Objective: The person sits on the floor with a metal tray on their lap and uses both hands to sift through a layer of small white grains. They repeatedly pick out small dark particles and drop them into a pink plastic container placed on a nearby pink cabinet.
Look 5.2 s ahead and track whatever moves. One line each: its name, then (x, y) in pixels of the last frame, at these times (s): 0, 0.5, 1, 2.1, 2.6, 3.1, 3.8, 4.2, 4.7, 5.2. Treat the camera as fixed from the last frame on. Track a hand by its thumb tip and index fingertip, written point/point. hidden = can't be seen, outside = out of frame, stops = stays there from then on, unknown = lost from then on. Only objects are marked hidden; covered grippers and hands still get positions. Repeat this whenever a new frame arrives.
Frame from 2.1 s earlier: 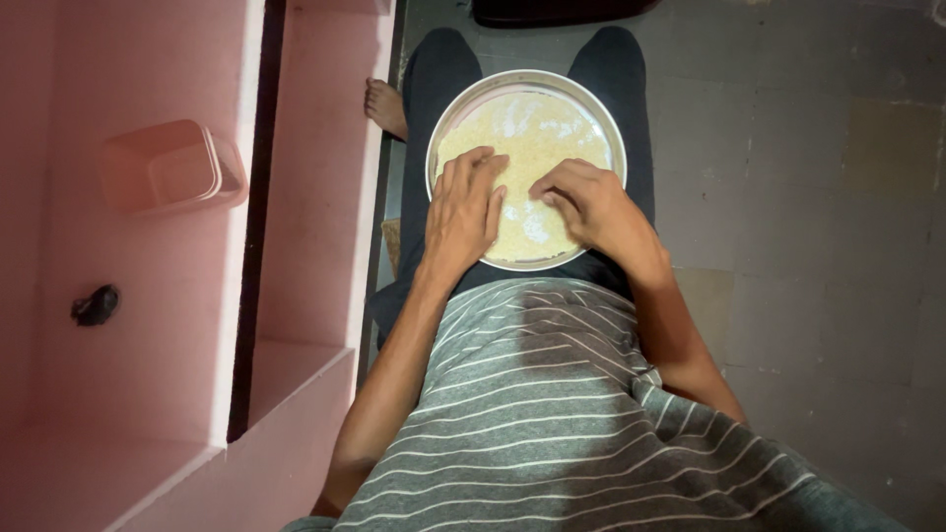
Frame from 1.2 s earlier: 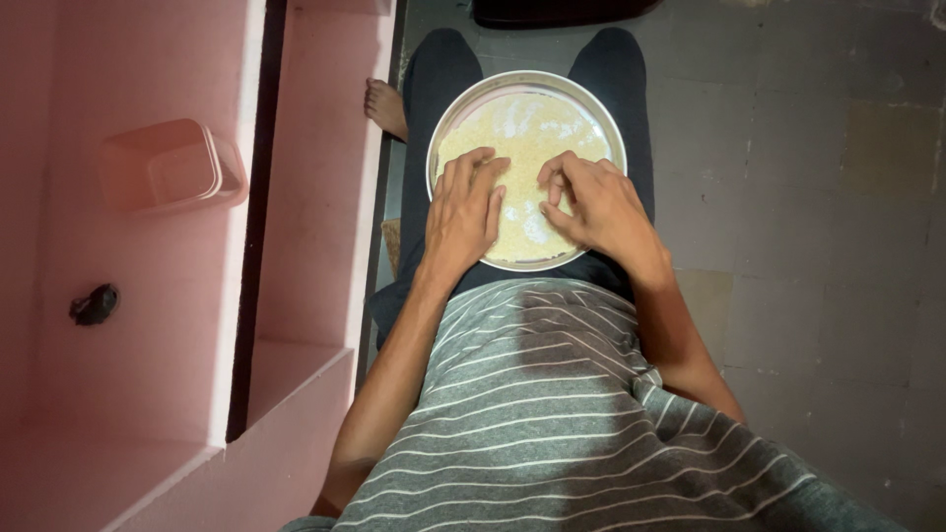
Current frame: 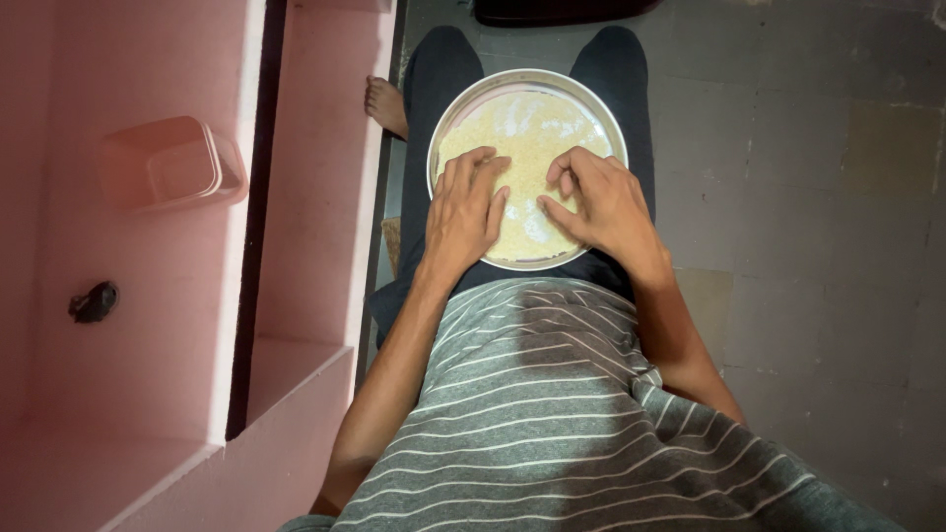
left hand: (505, 191)/(503, 159) (505, 192)/(505, 162) (500, 201)/(493, 165) (510, 207)/(501, 176) (508, 213)/(506, 176) (523, 208)/(491, 157) (509, 222)/(481, 168) (512, 204)/(518, 180) (520, 207)/(525, 192) (520, 197)/(524, 181)
right hand: (547, 198)/(557, 179) (549, 181)/(549, 165) (434, 175)/(428, 161) (176, 156)/(146, 151) (263, 152)/(263, 141) (533, 212)/(540, 158) (539, 248)/(536, 153) (532, 210)/(523, 173) (550, 203)/(532, 179) (539, 183)/(558, 182)

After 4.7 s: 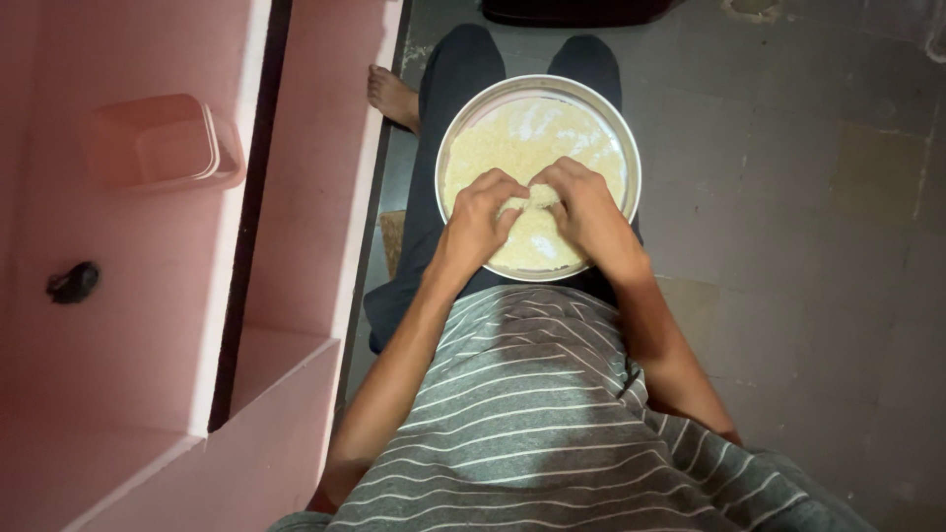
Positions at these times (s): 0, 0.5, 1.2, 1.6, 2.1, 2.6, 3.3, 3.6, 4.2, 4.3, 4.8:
left hand: (521, 209)/(527, 194) (521, 199)/(526, 183) (518, 199)/(526, 174) (514, 200)/(511, 192) (537, 227)/(533, 180) (532, 229)/(534, 186) (524, 207)/(526, 194) (523, 203)/(527, 190) (510, 197)/(530, 172) (506, 197)/(530, 169) (495, 198)/(525, 162)
right hand: (550, 206)/(534, 181) (540, 185)/(559, 186) (554, 173)/(555, 158) (552, 187)/(562, 168) (549, 239)/(558, 163) (548, 233)/(546, 176) (545, 186)/(559, 184) (553, 195)/(550, 181) (543, 210)/(556, 183) (536, 217)/(549, 180) (515, 240)/(511, 185)

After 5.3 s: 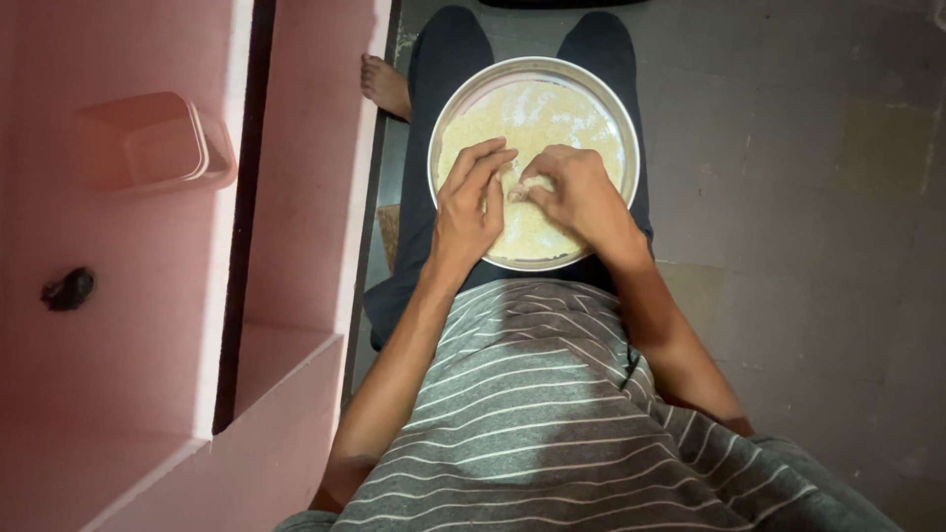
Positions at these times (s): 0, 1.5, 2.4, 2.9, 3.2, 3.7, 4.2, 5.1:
left hand: (495, 177)/(512, 153) (498, 189)/(517, 158) (516, 190)/(521, 161) (510, 187)/(521, 159) (513, 186)/(521, 161) (547, 243)/(548, 199) (543, 243)/(551, 207) (531, 196)/(531, 179)
right hand: (529, 189)/(525, 175) (549, 200)/(549, 177) (560, 206)/(554, 172) (575, 189)/(553, 165) (576, 179)/(574, 169) (581, 198)/(579, 184) (586, 221)/(570, 216) (564, 199)/(566, 195)

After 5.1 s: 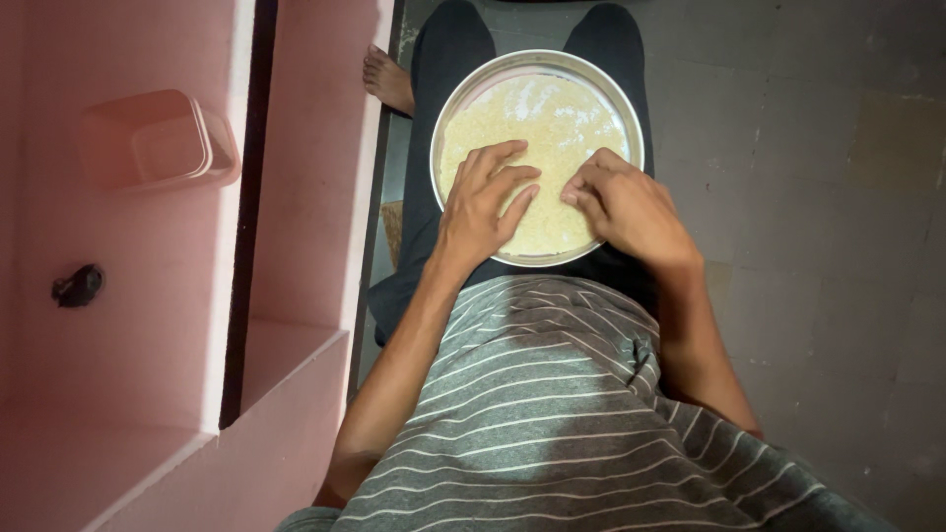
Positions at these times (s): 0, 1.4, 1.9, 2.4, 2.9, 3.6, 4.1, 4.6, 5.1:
left hand: (534, 193)/(534, 175) (519, 181)/(524, 164) (520, 182)/(523, 165) (521, 183)/(524, 166) (521, 182)/(525, 165) (536, 196)/(537, 175) (518, 187)/(520, 173) stops
right hand: (567, 194)/(570, 191) (559, 204)/(555, 187) (555, 192)/(557, 177) (557, 190)/(561, 176) (579, 169)/(574, 160) (557, 186)/(561, 172) (549, 153)/(543, 142) (335, 141)/(337, 133) (181, 133)/(158, 110)

